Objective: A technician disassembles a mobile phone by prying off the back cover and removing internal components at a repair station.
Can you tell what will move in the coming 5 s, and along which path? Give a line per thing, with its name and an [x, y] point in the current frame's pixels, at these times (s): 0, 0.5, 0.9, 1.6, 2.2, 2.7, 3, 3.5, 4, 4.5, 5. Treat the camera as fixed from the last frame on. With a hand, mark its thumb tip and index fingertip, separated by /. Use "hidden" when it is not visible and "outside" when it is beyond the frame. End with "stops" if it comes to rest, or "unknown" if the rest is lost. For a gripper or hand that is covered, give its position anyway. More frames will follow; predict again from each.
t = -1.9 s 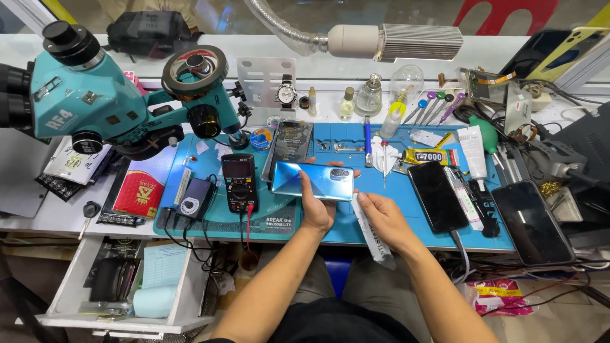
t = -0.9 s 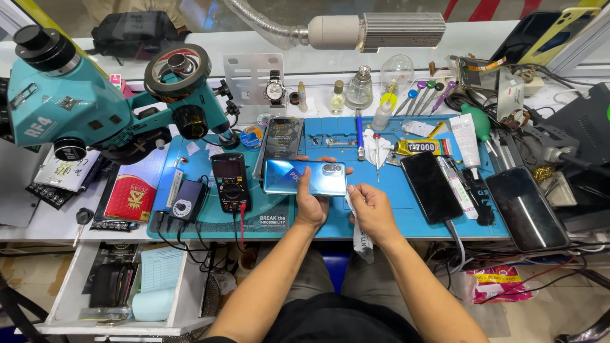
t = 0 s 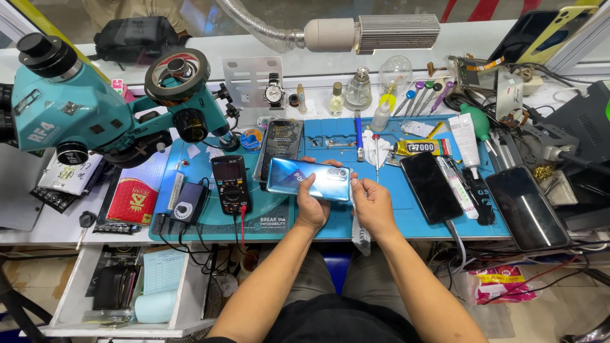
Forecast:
blue POCO smartphone: [309, 180] [310, 180] [312, 180] [308, 180] [312, 180] [316, 182] [316, 180] [315, 180] [316, 180] [318, 179] [322, 177]
blue phone back cover: [309, 180] [310, 180] [312, 180] [308, 180] [312, 180] [316, 182] [316, 180] [315, 180] [316, 180] [318, 179] [322, 177]
white anti-static plastic strip: [359, 221] [359, 221] [359, 221] [364, 225] [364, 227] [366, 221] [368, 222] [359, 222] [362, 222] [367, 226] [369, 231]
left hand: [314, 177]/[318, 159] [313, 174]/[315, 159] [314, 177]/[316, 161] [335, 173]/[313, 162] [341, 171]/[313, 161] [322, 170]/[346, 166] [317, 167]/[343, 166] [313, 167]/[330, 159] [305, 168]/[331, 162] [300, 164]/[334, 164] [283, 164]/[337, 160]
right hand: [354, 182]/[347, 195] [355, 180]/[348, 193] [357, 180]/[349, 194] [358, 182]/[354, 200] [357, 184]/[353, 203] [365, 180]/[359, 197] [362, 180]/[357, 199] [360, 183]/[355, 199] [362, 182]/[353, 197] [363, 189]/[361, 206] [356, 197]/[357, 216]

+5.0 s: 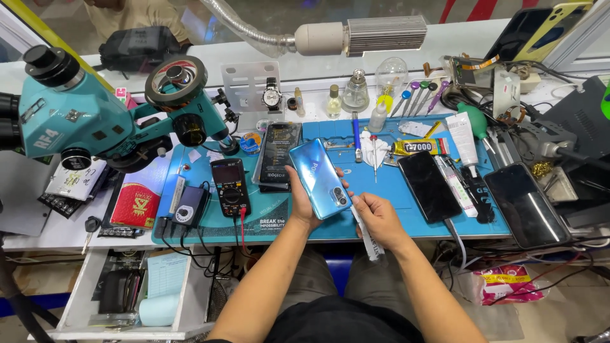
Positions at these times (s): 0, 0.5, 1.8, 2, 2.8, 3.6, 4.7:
blue POCO smartphone: [319, 178] [329, 181] [334, 197] [332, 195] [335, 198] stops
blue phone back cover: [319, 178] [329, 181] [334, 197] [332, 195] [335, 198] stops
left hand: [281, 166]/[334, 161] [303, 162]/[344, 166] [313, 162]/[327, 155] [311, 162]/[326, 156] [316, 162]/[332, 155] [317, 163]/[334, 161] [323, 160]/[355, 158]
right hand: [354, 197]/[355, 216] [356, 200]/[356, 218] [353, 192]/[353, 214] [355, 188]/[356, 209] [357, 190]/[357, 212] [361, 181]/[353, 195] [363, 183]/[357, 199]

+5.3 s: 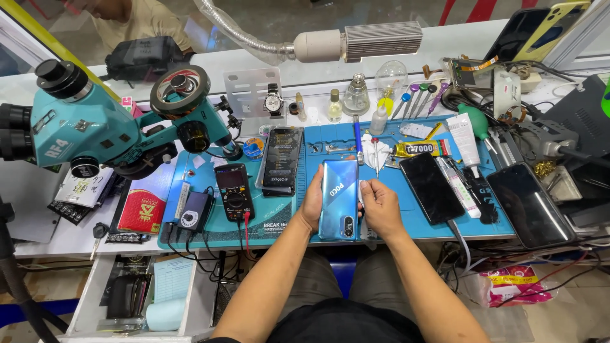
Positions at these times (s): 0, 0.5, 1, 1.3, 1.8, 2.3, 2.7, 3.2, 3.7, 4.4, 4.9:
blue POCO smartphone: [339, 200] [343, 207] [341, 203] [330, 191] [359, 170] [350, 184] [320, 178] [317, 178] [317, 178] [319, 178] [322, 179]
blue phone back cover: [339, 200] [343, 207] [341, 203] [330, 191] [359, 170] [350, 184] [320, 178] [317, 178] [317, 178] [319, 178] [322, 179]
white anti-static plastic strip: [363, 205] [379, 201] [394, 193] [399, 206] [409, 195] [397, 185] [367, 236] [357, 250] [356, 248] [352, 244] [354, 239]
left hand: [324, 161]/[358, 163] [333, 167]/[368, 184] [325, 166]/[364, 180] [302, 158]/[341, 164] [320, 172]/[335, 167] [358, 188]/[350, 168] [303, 170]/[329, 169] [289, 173]/[337, 170] [291, 175]/[338, 172] [294, 175]/[338, 173] [295, 176]/[341, 176]
right hand: [363, 182]/[355, 197] [374, 165]/[370, 182] [399, 161]/[395, 168] [398, 171]/[392, 181] [420, 162]/[413, 172] [400, 150]/[392, 160] [364, 203]/[358, 214] [348, 211]/[343, 221] [347, 211]/[341, 220] [347, 206]/[340, 216] [351, 204]/[343, 218]

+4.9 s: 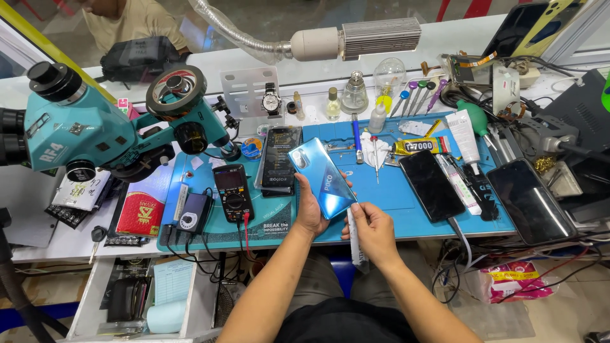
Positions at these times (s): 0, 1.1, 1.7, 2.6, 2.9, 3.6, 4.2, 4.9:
blue POCO smartphone: [323, 178] [335, 186] [343, 193] stops
blue phone back cover: [323, 178] [335, 186] [343, 193] stops
white anti-static plastic strip: [356, 238] [377, 220] [373, 206] [376, 197] [376, 197] [376, 196] [375, 194] [373, 191]
left hand: [296, 175]/[343, 175] [295, 176]/[352, 179] [307, 176]/[363, 185] [331, 169]/[370, 190] stops
right hand: [352, 203]/[345, 217] [373, 187]/[369, 202] [371, 175]/[367, 190] [381, 162]/[379, 182] [378, 160]/[377, 181] [378, 161]/[378, 182] [377, 158]/[377, 181] [377, 155]/[378, 179]

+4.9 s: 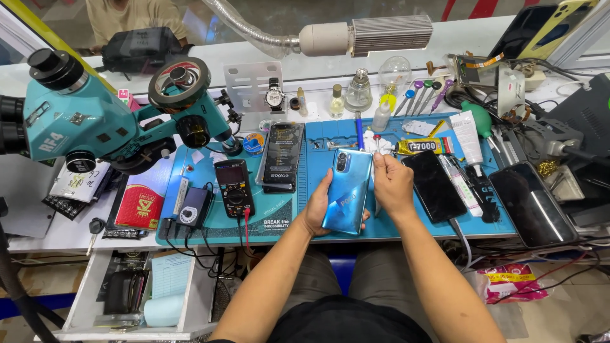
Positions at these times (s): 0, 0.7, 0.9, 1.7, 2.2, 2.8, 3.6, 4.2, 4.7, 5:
blue POCO smartphone: [347, 191] [352, 196] [350, 194] [352, 198] [350, 195] [333, 179] [328, 175] [332, 177] stops
blue phone back cover: [347, 191] [352, 196] [350, 194] [352, 198] [350, 195] [333, 179] [328, 175] [332, 177] stops
white anti-static plastic strip: [375, 191] [388, 173] [399, 176] [399, 172] [391, 182] [386, 153] [410, 172] stops
left hand: [333, 167]/[371, 191] [339, 176]/[373, 200] [337, 172]/[372, 193] [339, 175]/[372, 206] [335, 169]/[372, 199] [305, 163]/[348, 169] [304, 166]/[342, 160] stops
right hand: [380, 154]/[380, 178] [381, 152]/[391, 174] [394, 142]/[389, 157] [383, 161]/[380, 162] [377, 155]/[376, 158] [389, 143]/[391, 135] [328, 213]/[355, 170] [327, 216]/[352, 173] stops

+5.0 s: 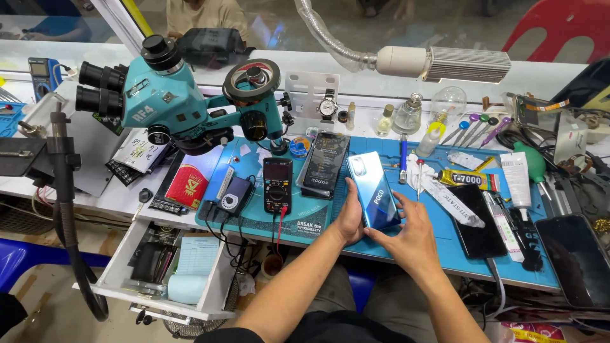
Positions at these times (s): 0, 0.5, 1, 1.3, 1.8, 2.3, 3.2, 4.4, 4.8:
blue phone back cover: [373, 191] [375, 192] [382, 190] [389, 184] [398, 173] [409, 170] [416, 177] [440, 189] [473, 190]
right hand: [365, 231]/[395, 192] [375, 230]/[403, 194] [386, 221]/[410, 189] [400, 210]/[421, 180] [416, 187]/[418, 177] [440, 177]/[434, 182] [452, 181]/[435, 190] [483, 194]/[465, 201] [524, 203]/[508, 216]

